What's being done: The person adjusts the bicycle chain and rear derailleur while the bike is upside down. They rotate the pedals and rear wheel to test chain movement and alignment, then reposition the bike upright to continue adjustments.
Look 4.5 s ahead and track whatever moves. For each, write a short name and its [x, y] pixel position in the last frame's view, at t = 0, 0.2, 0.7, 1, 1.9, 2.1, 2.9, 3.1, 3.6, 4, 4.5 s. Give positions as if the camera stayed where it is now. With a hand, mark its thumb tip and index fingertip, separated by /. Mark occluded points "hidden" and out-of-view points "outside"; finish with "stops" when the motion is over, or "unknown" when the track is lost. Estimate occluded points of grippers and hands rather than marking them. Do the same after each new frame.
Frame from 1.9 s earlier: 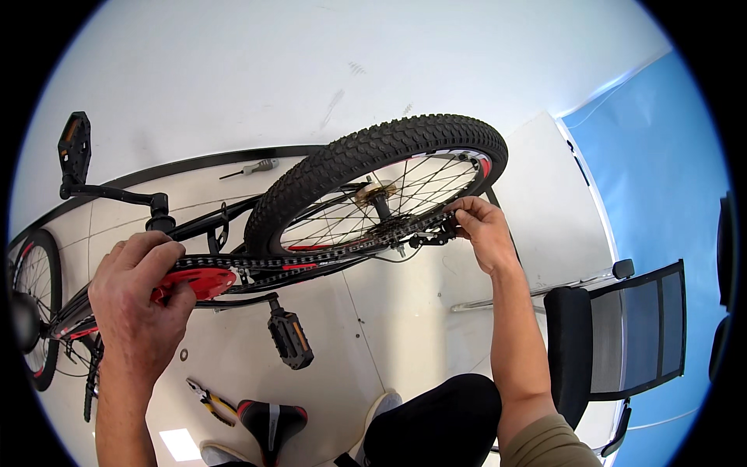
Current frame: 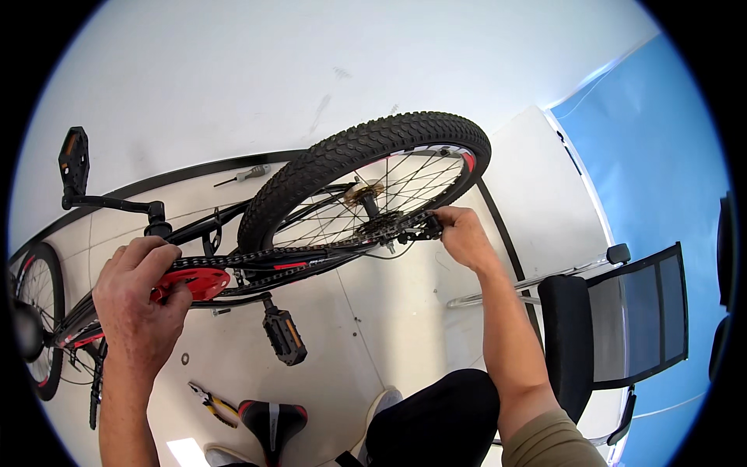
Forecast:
metal bicycle chain: [306, 251] [303, 252] [301, 249] [275, 249] [277, 238] [282, 237] [281, 249] [277, 247] [275, 245] [268, 249] [250, 248]
left hand: [166, 286]/[167, 254] [164, 283]/[164, 253] [154, 281]/[158, 252] [133, 277]/[137, 251] [120, 269]/[113, 257] [114, 267]/[106, 254] [119, 274]/[114, 258] [116, 276]/[104, 262] [120, 283]/[112, 255] [151, 282]/[118, 235] [136, 287]/[99, 234]
right hand: [448, 229]/[428, 214] [445, 237]/[429, 220] [364, 276]/[357, 271] [345, 252]/[345, 248] [344, 247]/[340, 241] [354, 243]/[350, 238] [361, 245]/[360, 244] [363, 240]/[365, 239] [360, 242]/[365, 235] [378, 241]/[377, 233] [378, 244]/[377, 234]

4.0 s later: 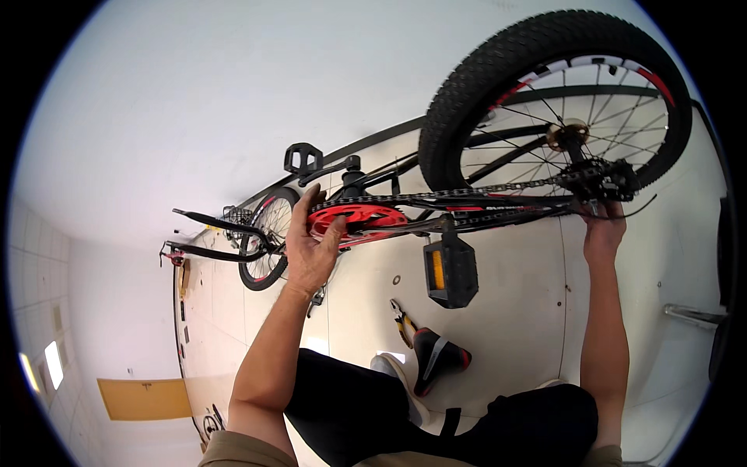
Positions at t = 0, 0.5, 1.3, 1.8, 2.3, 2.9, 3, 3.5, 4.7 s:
metal bicycle chain: [461, 193] [471, 190] [538, 158] [543, 130] [525, 173] [559, 156] [562, 159] [457, 192] [622, 174]
left hand: [344, 215]/[318, 185] [332, 219]/[304, 186] [570, 165]/[562, 161] [578, 145]/[570, 143] [545, 181]/[537, 179] [582, 160]/[579, 165] [579, 164]/[575, 166] [579, 176]/[577, 169] [600, 149]/[604, 169]
right hand: [598, 196]/[599, 185] [602, 200]/[603, 187] [574, 190]/[571, 187] [576, 196]/[573, 195] [584, 196]/[580, 192] [590, 191]/[587, 181] [594, 190]/[591, 180] [583, 205]/[578, 191] [594, 208]/[593, 193]

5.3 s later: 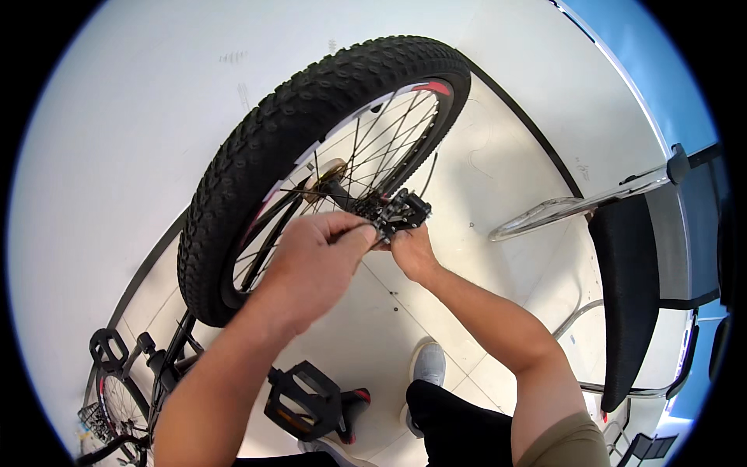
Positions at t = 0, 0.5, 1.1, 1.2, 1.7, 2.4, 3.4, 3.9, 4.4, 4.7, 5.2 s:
metal bicycle chain: [379, 228] [408, 238] [406, 198] [397, 201] [340, 228] [353, 202] [344, 212] [358, 216] [365, 206] [369, 205] [371, 209]
left hand: [373, 233]/[378, 242] [382, 243]/[385, 240] [401, 190]/[405, 189] [398, 188]/[399, 188] [368, 192]/[373, 200] [385, 170]/[390, 183] [379, 187]/[373, 202] [359, 203]/[356, 220] [352, 195]/[354, 201] [367, 196]/[371, 198] [359, 221]/[359, 207]
right hand: [396, 230]/[377, 212] [400, 227]/[391, 214] [377, 231]/[382, 215] [374, 230]/[380, 215] [370, 239]/[366, 227] [373, 236]/[367, 227] [373, 225]/[369, 220] [400, 184]/[394, 182] [409, 205]/[401, 196] [408, 207]/[403, 197] [426, 201]/[417, 189]

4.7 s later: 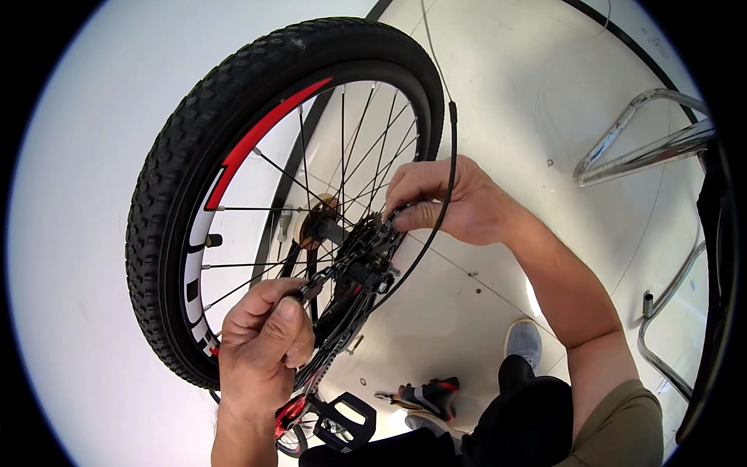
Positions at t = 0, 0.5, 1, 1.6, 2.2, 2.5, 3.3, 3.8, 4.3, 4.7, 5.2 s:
metal bicycle chain: [317, 280] [327, 277] [342, 280] [348, 275] [344, 267] [347, 277] [360, 273] [343, 295] [317, 331] [300, 317] [295, 322]
left hand: [287, 299]/[307, 284] [318, 297]/[317, 278] [340, 318]/[329, 290] [356, 306]/[345, 289] [345, 301]/[345, 286] [345, 308]/[345, 290] [320, 305]/[341, 294] [318, 332]/[318, 309] [294, 382]/[285, 359] [282, 376]/[272, 356] [279, 391]/[274, 373]
right hand: [399, 229]/[390, 216] [408, 223]/[395, 207] [392, 243]/[386, 223] [376, 235]/[369, 226] [365, 233]/[365, 224] [384, 236]/[380, 223] [403, 222]/[393, 212] [406, 216]/[400, 208] [406, 213]/[396, 196] [406, 207]/[403, 196] [396, 228]/[387, 221]

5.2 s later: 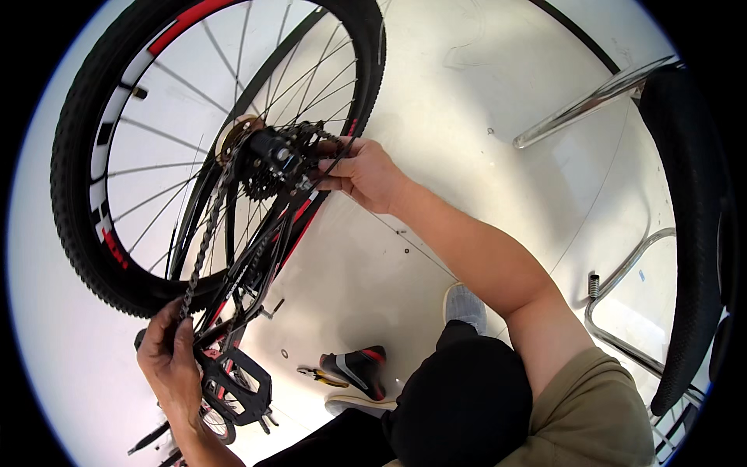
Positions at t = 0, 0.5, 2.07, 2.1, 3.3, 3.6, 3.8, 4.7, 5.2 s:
metal bicycle chain: [208, 239] [212, 242] [244, 279] [245, 282] [223, 293] [223, 293] [221, 294] [228, 308] [228, 308]
left hand: [183, 324]/[180, 304] [189, 324]/[185, 310] [194, 415]/[181, 406] [194, 417]/[182, 409] [193, 393]/[173, 378] [190, 394]/[173, 379] [188, 394]/[173, 380] [209, 444]/[165, 414] outside
right hand: [324, 157]/[317, 151] [346, 127]/[332, 131] [356, 137]/[344, 126] [355, 140]/[345, 129] [269, 354]/[273, 340] [339, 237]/[341, 243] [366, 193]/[361, 190] [635, 378]/[622, 356] [639, 382]/[617, 380]

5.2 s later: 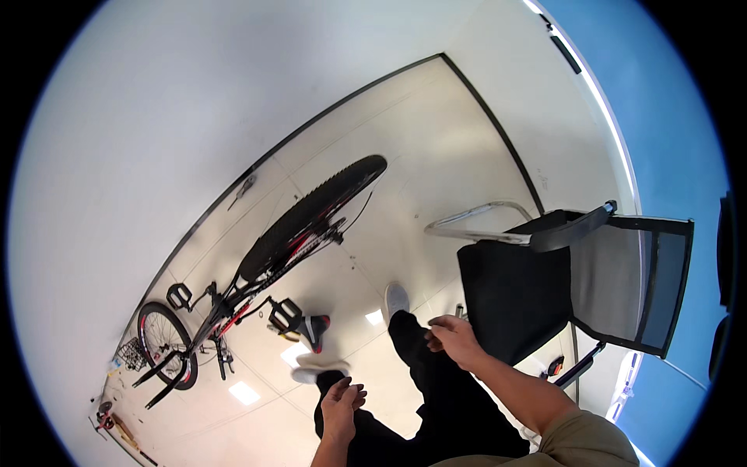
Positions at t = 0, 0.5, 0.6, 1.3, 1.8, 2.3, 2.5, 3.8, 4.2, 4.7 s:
black and red bicycle: [245, 280] [245, 280] [245, 280] [256, 279] [259, 279] [263, 276] [261, 275] [256, 310] [261, 329] [260, 326]
left hand: [353, 386]/[351, 378] [377, 332]/[379, 325] [372, 320]/[375, 313] [341, 304]/[340, 297] [346, 297]/[340, 290] [329, 242]/[330, 239] [322, 236]/[324, 231] [329, 298]/[332, 289] [333, 316]/[340, 305] [334, 330]/[338, 321]
right hand: [432, 326]/[427, 325] [461, 247]/[457, 244] [460, 234]/[458, 225] [360, 182]/[346, 168] [342, 180]/[330, 165] [348, 182]/[339, 171] [347, 184]/[339, 172] [376, 277]/[366, 264] [389, 308]/[379, 290] [342, 261]/[347, 256]

